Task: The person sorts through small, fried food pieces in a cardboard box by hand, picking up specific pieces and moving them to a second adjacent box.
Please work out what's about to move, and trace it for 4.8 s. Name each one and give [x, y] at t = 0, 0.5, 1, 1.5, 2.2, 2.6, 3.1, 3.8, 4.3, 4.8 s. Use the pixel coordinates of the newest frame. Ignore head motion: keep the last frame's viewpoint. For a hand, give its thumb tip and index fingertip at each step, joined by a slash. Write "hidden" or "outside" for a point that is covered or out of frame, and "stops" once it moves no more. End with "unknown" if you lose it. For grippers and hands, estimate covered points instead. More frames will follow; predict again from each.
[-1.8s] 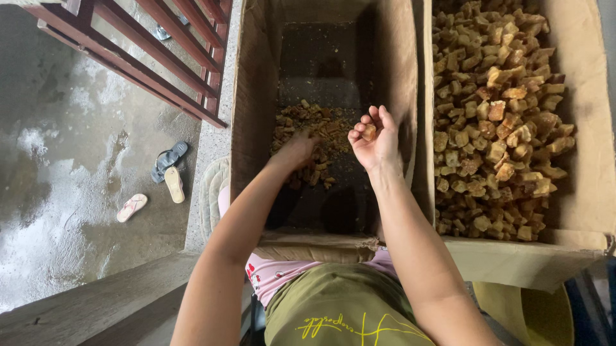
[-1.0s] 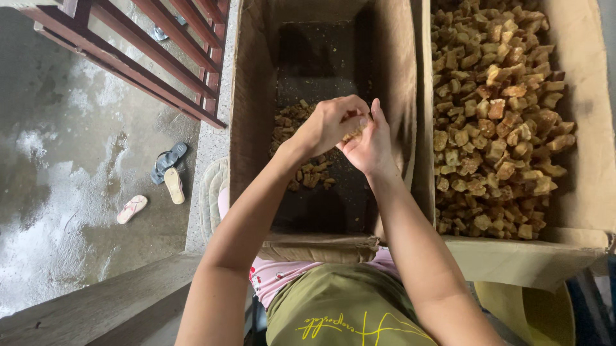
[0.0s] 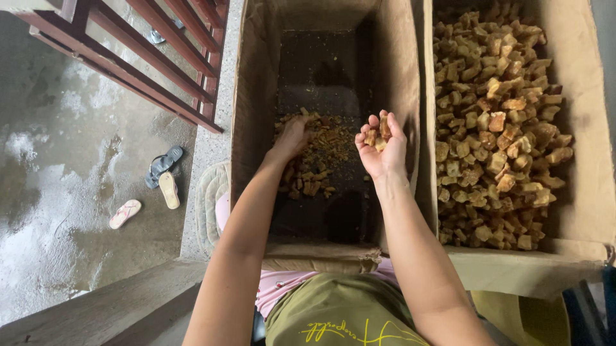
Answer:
left hand: [309, 133]/[311, 117] [345, 112]/[347, 106] [326, 123]/[327, 119] [299, 132]/[309, 116] [298, 136]/[294, 124] [296, 104]/[297, 102] [308, 106]/[316, 105] [296, 123]/[301, 117] [297, 84]/[309, 81] [319, 121]/[323, 110]
right hand: [391, 112]/[384, 114] [392, 108]/[374, 105] [409, 113]/[392, 107] [408, 110]/[390, 108] [403, 111]/[386, 111] [399, 110]/[383, 111] stops

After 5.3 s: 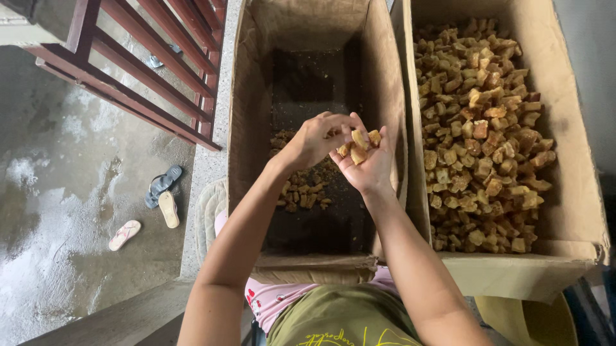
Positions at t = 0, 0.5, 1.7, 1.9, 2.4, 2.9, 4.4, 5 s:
handful of fried food pieces: [359, 145] [347, 151] [488, 126] hidden hidden hidden hidden hidden
handful of fried food pieces: hidden hidden hidden hidden hidden hidden [372, 146] [358, 150]
left hand: [350, 137]/[357, 124] [336, 122]/[349, 126] [283, 123]/[282, 113] [277, 130]/[276, 120] [284, 149]/[279, 140] [306, 145]/[302, 135] [289, 144]/[292, 134] [304, 130]/[307, 120]
right hand: [384, 131]/[353, 116] [373, 131]/[335, 125] [496, 103]/[507, 88] [490, 105]/[503, 98] [358, 133]/[358, 130] [355, 136]/[354, 134] [389, 127]/[373, 133] [363, 130]/[350, 132]

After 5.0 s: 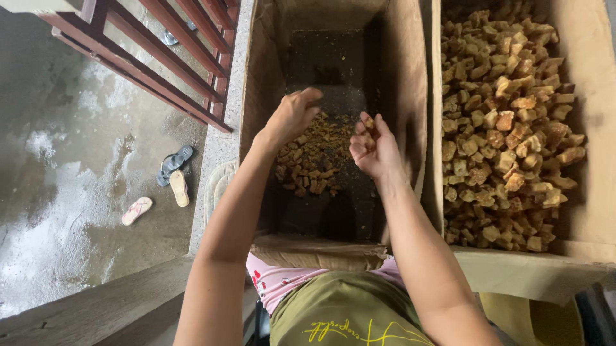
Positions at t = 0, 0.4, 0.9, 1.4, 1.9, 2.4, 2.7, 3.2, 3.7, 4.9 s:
handful of fried food pieces: [370, 134] [373, 129] [372, 133] [375, 132] [367, 130] [364, 134] [374, 132] [378, 131] [384, 132] [366, 133]
left hand: [315, 110]/[319, 100] [296, 137]/[296, 130] [307, 140]/[302, 135] [319, 113]/[330, 109] [351, 126]/[354, 121] [354, 121]/[358, 98] [303, 128]/[302, 115] [313, 147]/[321, 140] [328, 160]/[329, 148] [345, 119]/[352, 92]
right hand: [376, 113]/[362, 114] [383, 114]/[367, 119] [383, 116]/[366, 119] [396, 113]/[374, 113] [386, 112]/[359, 105] [382, 112]/[355, 112] [391, 111]/[370, 106] [397, 111]/[378, 107] [404, 113]/[386, 108] [385, 114]/[363, 105]

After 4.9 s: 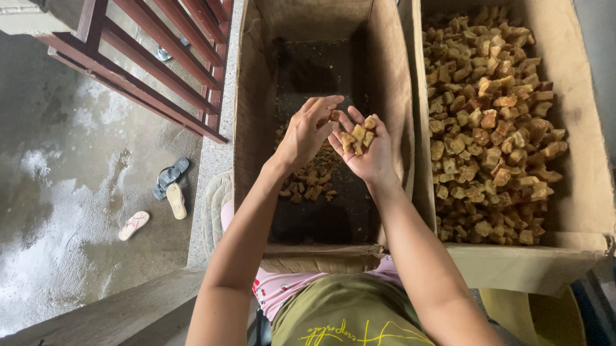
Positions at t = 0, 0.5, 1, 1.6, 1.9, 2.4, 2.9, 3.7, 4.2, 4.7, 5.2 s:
handful of fried food pieces: [357, 137] [374, 137] [384, 135] [355, 137] [420, 122] [504, 164] hidden hidden hidden hidden hidden
handful of fried food pieces: hidden hidden hidden hidden hidden hidden hidden hidden hidden [340, 117] [368, 128]
left hand: [334, 125]/[340, 98] [318, 117]/[318, 94] [339, 152]/[339, 149] [347, 122]/[345, 117] [317, 106]/[317, 106] [322, 117]/[324, 112] [331, 215]/[339, 212] [313, 168]/[313, 151] [317, 176]/[316, 159] [338, 130]/[337, 105] [338, 155]/[344, 146]
right hand: [374, 118]/[352, 110] [394, 118]/[376, 117] [402, 119]/[386, 109] [370, 114]/[347, 118] [445, 90]/[422, 104] [542, 112]/[547, 106] [376, 109]/[376, 108] [372, 117]/[372, 116] [379, 117]/[380, 115] [374, 114]/[361, 119] [396, 108]/[367, 104]

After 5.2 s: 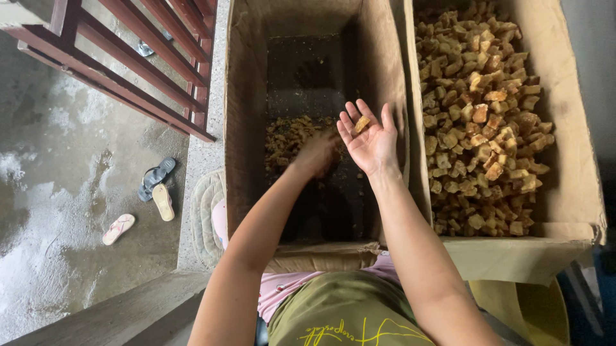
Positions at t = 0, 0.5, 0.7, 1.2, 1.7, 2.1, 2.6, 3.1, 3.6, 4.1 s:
handful of fried food pieces: [361, 125] [362, 128] [349, 125] [366, 135] [362, 134] [359, 137] [359, 136] [361, 140] [349, 137] [347, 136]
left hand: [330, 152]/[336, 143] [328, 116]/[329, 103] [335, 129]/[345, 104] [320, 172]/[326, 167] [326, 139]/[325, 135] [315, 118]/[322, 110] [310, 161]/[306, 144] [297, 138]/[298, 135] [323, 129]/[328, 108] [295, 129]/[305, 96]
right hand: [388, 104]/[359, 100] [383, 105]/[361, 107] [372, 102]/[347, 107] [375, 112]/[370, 117] [372, 114]/[366, 117] [365, 115]/[361, 119] [367, 115]/[361, 118] [367, 115]/[360, 119] [364, 113]/[347, 116] [359, 112]/[342, 115]

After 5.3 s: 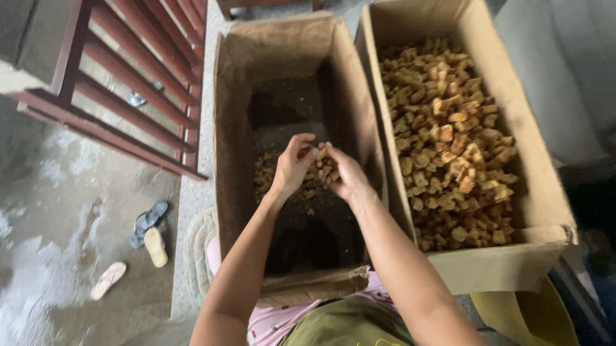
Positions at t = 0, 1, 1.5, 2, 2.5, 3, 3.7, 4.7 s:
handful of fried food pieces: [326, 167] [330, 165] [330, 163] [330, 162] [332, 163] [355, 156] [346, 153] [318, 172]
left hand: [315, 151]/[312, 138] [285, 153]/[287, 139] [292, 158]/[293, 138] [287, 152]/[288, 144] [283, 150]/[285, 152] [295, 155]/[294, 141] [302, 144]/[297, 130] [308, 171]/[308, 145]
right hand: [326, 143]/[321, 148] [336, 147]/[331, 146] [337, 141]/[327, 142] [335, 152]/[326, 137] [335, 143]/[322, 141] [368, 137]/[359, 139] [366, 132]/[348, 125] [324, 140]/[299, 149]

